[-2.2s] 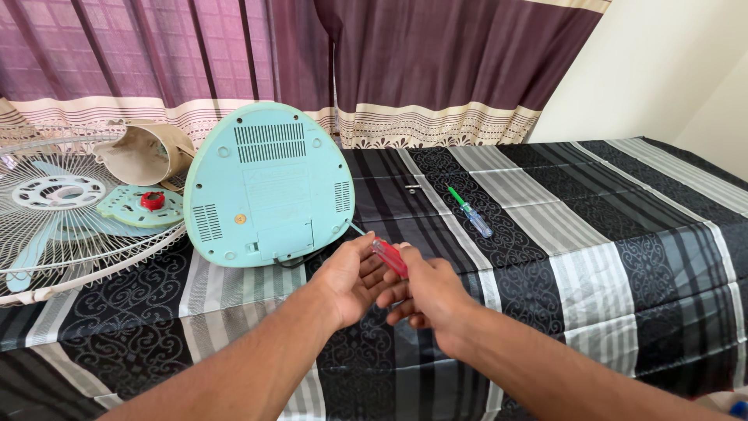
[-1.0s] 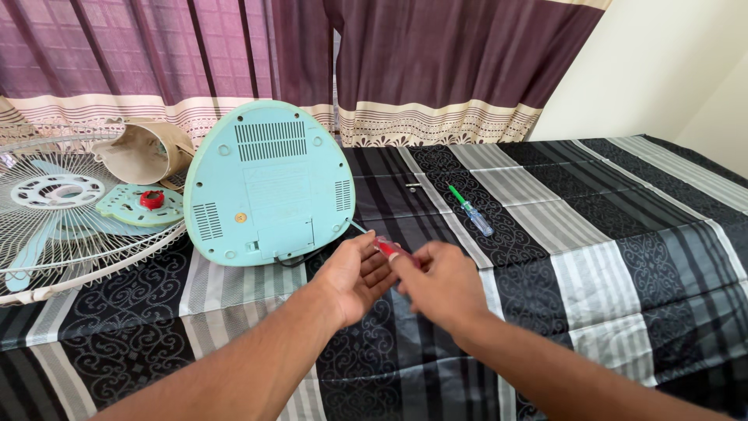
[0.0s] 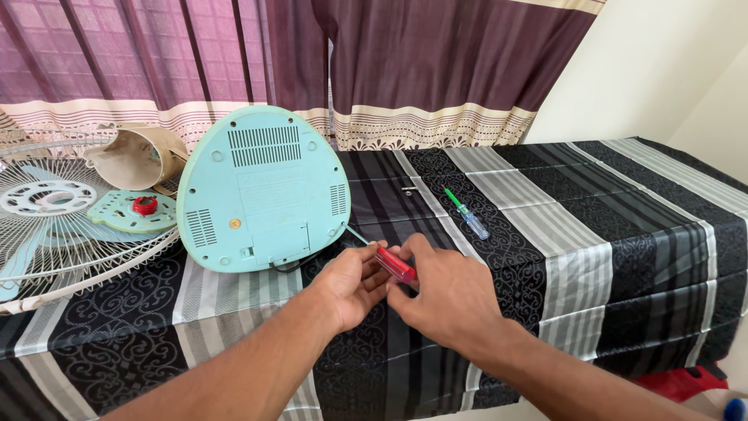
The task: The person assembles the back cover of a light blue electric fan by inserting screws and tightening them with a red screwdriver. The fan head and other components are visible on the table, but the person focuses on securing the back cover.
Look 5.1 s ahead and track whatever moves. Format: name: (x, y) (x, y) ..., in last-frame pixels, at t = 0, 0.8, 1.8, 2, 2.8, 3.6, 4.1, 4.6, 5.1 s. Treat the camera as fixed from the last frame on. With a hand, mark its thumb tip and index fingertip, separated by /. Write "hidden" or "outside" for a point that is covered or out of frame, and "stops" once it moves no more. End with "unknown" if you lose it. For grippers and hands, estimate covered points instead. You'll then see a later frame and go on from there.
left hand: (373, 246)/(385, 249) (375, 241)/(384, 248) (378, 243)/(385, 243) (379, 240)/(386, 245) (377, 231)/(389, 241) (375, 231)/(384, 241) (369, 233)/(381, 246) (374, 237)/(381, 245) (367, 237)/(377, 245)
right hand: (393, 288)/(409, 259) (402, 255)/(390, 283) (394, 284)/(420, 274) (395, 280)/(417, 274) (418, 245)/(405, 274) (391, 257)/(401, 274) (400, 245)/(395, 282) (381, 250)/(411, 266) (378, 259)/(407, 265)

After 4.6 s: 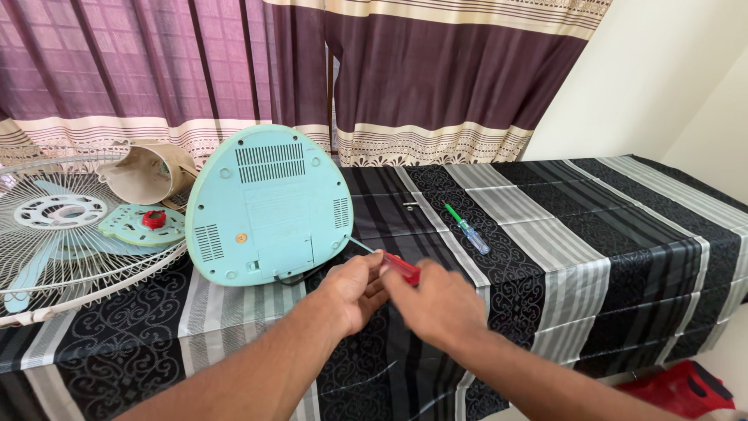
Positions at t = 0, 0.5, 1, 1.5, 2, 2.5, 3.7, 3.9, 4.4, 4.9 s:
red-handled screwdriver: (387, 260) (380, 260) (379, 260) (380, 261) (378, 263) (377, 254) stops
left hand: (378, 253)/(385, 260) (372, 253)/(382, 260) (375, 254)/(384, 265) (374, 251)/(382, 267) (370, 263)/(379, 267) (279, 199)/(269, 182) (248, 188)/(215, 146) stops
right hand: (387, 266)/(417, 282) (385, 275)/(412, 281) (390, 263)/(394, 299) (404, 261)/(394, 298) (393, 261)/(394, 298) (380, 267)/(399, 259) (384, 257)/(389, 279) (388, 252)/(387, 272) (374, 267)/(397, 258) (379, 246)/(389, 262)

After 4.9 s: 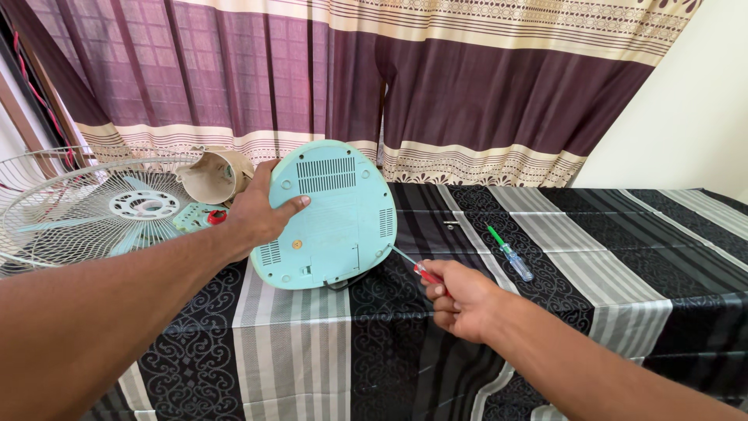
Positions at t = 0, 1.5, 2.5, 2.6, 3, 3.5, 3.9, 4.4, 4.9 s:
right hand: (425, 262)/(434, 279) (424, 280)/(437, 274) (430, 262)/(430, 278) (432, 264)/(424, 271) (420, 284)/(443, 260) (420, 272)/(433, 269) (427, 262)/(424, 270) (421, 272)/(438, 260) (419, 268)/(430, 278)

